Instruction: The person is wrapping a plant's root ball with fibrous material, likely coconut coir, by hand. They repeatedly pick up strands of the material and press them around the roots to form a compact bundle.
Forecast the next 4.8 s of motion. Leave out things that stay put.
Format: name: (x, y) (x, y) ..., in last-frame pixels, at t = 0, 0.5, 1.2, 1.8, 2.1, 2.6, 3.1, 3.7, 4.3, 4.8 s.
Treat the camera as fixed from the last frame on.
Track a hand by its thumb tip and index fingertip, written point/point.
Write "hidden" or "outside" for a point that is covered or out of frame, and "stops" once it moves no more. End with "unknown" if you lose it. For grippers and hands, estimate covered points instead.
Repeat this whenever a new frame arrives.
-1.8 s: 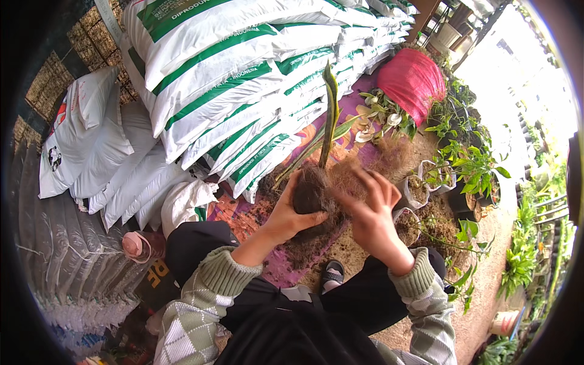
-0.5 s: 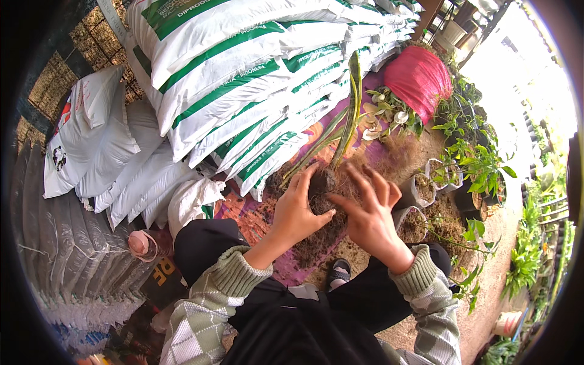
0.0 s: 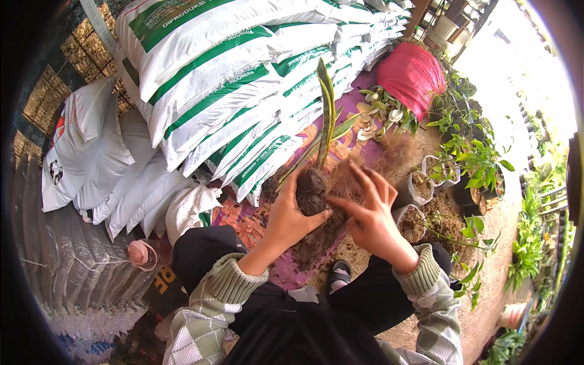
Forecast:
snake plant with root ball: (312, 187) (313, 185) (311, 182) (304, 197) (305, 197) (304, 195) (308, 193) (304, 188) (301, 198) (302, 193)
left hand: (329, 211)/(306, 165) (332, 209)/(310, 162) (329, 202)/(310, 163) (289, 192)/(308, 181) (291, 192)/(312, 182) (288, 182)/(307, 172) (289, 176)/(312, 170) (281, 169)/(309, 162) (284, 172)/(308, 169) (285, 168)/(313, 164)
right hand: (360, 216)/(333, 194) (359, 215)/(334, 190) (355, 201)/(333, 181) (360, 218)/(336, 191) (352, 228)/(327, 209) (346, 225)/(317, 208) (350, 218)/(325, 192) (354, 206)/(332, 184) (341, 218)/(314, 202) (351, 223)/(325, 204)

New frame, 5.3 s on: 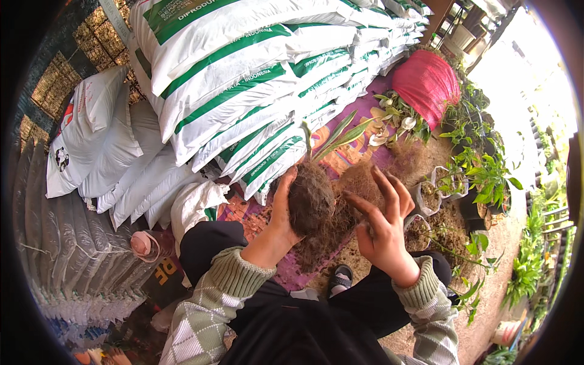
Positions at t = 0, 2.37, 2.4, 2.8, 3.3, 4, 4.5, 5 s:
snake plant with root ball: (311, 194) (316, 206) (319, 206) (319, 206) (319, 196) (311, 208) (275, 188) (275, 187)
left hand: (292, 168)/(318, 166) (310, 186)/(319, 186) (311, 187)/(319, 187) (313, 188)/(309, 187) (309, 179)/(327, 179) (306, 184)/(320, 189) (252, 161)/(283, 162) (259, 155)/(286, 157)
right hand: (365, 224)/(344, 199) (348, 238)/(325, 225) (348, 238)/(325, 226) (350, 235)/(323, 220) (344, 231)/(323, 214) (355, 213)/(345, 189) (338, 221)/(342, 209) (321, 218)/(324, 202)

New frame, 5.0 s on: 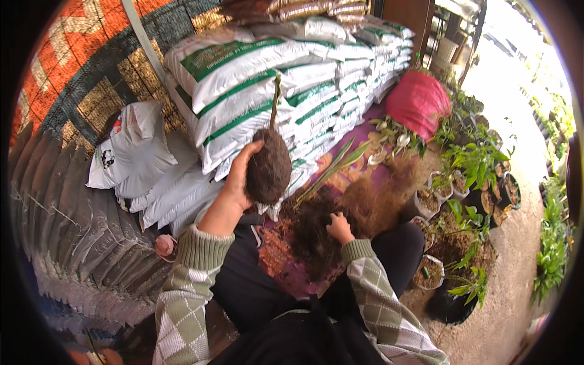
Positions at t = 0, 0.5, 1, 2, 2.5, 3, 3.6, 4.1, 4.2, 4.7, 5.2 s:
snake plant with root ball: (269, 164) (289, 165) (300, 171) (302, 187) (311, 189) (323, 183) (327, 169) (324, 171) (328, 175) (336, 168) (327, 189)
clump of dark soil: hidden hidden hidden hidden hidden (357, 196) (344, 190) (354, 169) (359, 165) (372, 151) (362, 169)
left hand: (258, 142)/(276, 146) (293, 164)/(289, 150) (297, 169)/(301, 158) (297, 173)/(303, 170) (308, 170)/(313, 168) (322, 159)/(334, 166) (321, 145)/(335, 152) (316, 148)/(332, 152) (318, 154)/(333, 156) (333, 154)/(341, 153) (315, 175)/(325, 175)
right hand: (327, 228)/(330, 215) (346, 243)/(351, 228) (341, 233)/(334, 222) (334, 227)/(338, 218) (328, 213)/(328, 204) (352, 193)/(355, 189) (347, 198)/(345, 189) (356, 170)/(357, 156) (357, 167)/(363, 161) (375, 157)/(372, 144) (368, 174)/(363, 162)

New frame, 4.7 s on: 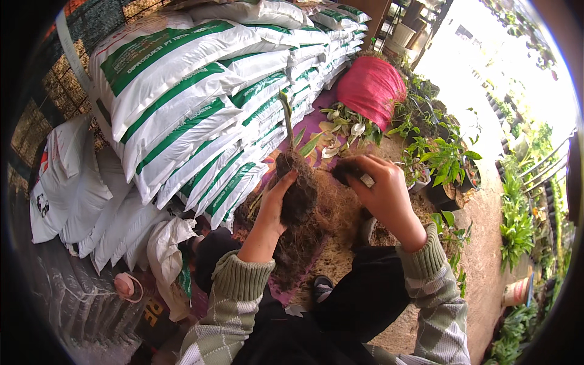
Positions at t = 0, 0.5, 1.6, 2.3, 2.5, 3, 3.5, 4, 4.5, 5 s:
snake plant with root ball: (298, 186) (289, 213) (278, 218) (273, 214) (272, 214) (273, 214) (263, 216) (265, 216) (263, 219) (263, 224)
clump of dark soil: (347, 171) (335, 192) (290, 237) hidden hidden hidden hidden hidden hidden hidden
left hand: (294, 171)/(301, 166) (274, 200)/(285, 194) (254, 210)/(286, 200) (248, 208)/(278, 199) (249, 206)/(279, 195) (250, 205)/(282, 190) (230, 212)/(273, 192) (230, 212)/(272, 191) (233, 212)/(263, 197) (238, 211)/(264, 198)
right hand: (350, 177)/(347, 161) (342, 197)/(336, 184) (306, 248)/(288, 233) (300, 239)/(278, 230) (294, 254)/(278, 230) (308, 251)/(288, 223) (300, 263)/(278, 232) (302, 252)/(282, 217) (295, 250)/(284, 215) (292, 259)/(274, 231)

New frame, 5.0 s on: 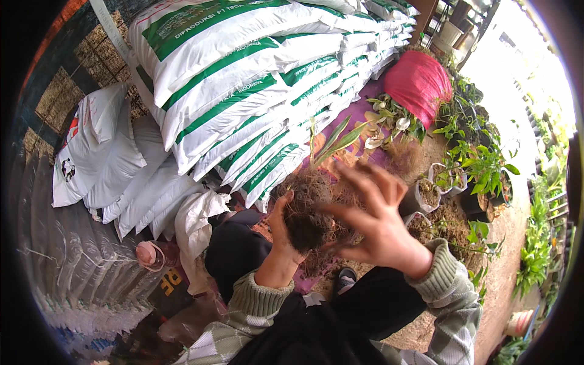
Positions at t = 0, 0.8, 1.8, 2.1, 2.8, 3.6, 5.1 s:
left hand: (282, 190)/(312, 179) (289, 193)/(318, 183) (287, 192)/(319, 188) (286, 193)/(316, 185) (280, 192)/(308, 184) (283, 187)/(313, 183) (268, 193)/(310, 183)
right hand: (335, 246)/(322, 215) (336, 236)/(329, 204) (331, 233)/(327, 195) (335, 230)/(333, 191) (328, 246)/(316, 214) (330, 261)/(314, 242) (327, 258)/(317, 226)

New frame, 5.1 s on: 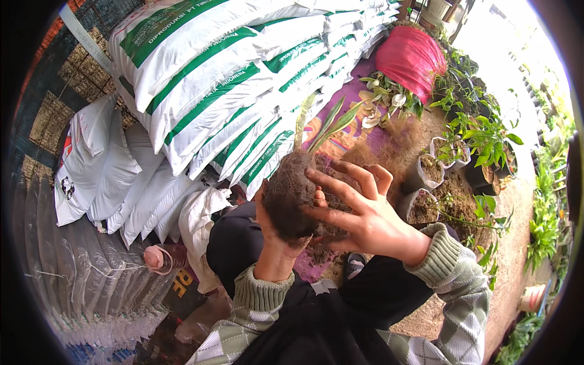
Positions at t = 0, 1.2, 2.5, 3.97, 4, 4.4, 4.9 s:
snake plant with root ball: (292, 193) (293, 195) (313, 193) (292, 192) (293, 191) (260, 206) (252, 221)
left hand: (259, 184)/(301, 169) (259, 187)/(309, 173) (289, 179)/(313, 170) (268, 169)/(294, 166) (268, 169)/(293, 166) (235, 199)/(249, 189) (227, 221)/(245, 206)
right hand: (326, 246)/(311, 214) (340, 244)/(324, 216) (331, 219)/(320, 186) (340, 212)/(334, 184) (346, 204)/(342, 173) (358, 199)/(355, 188) (340, 197)/(336, 182)

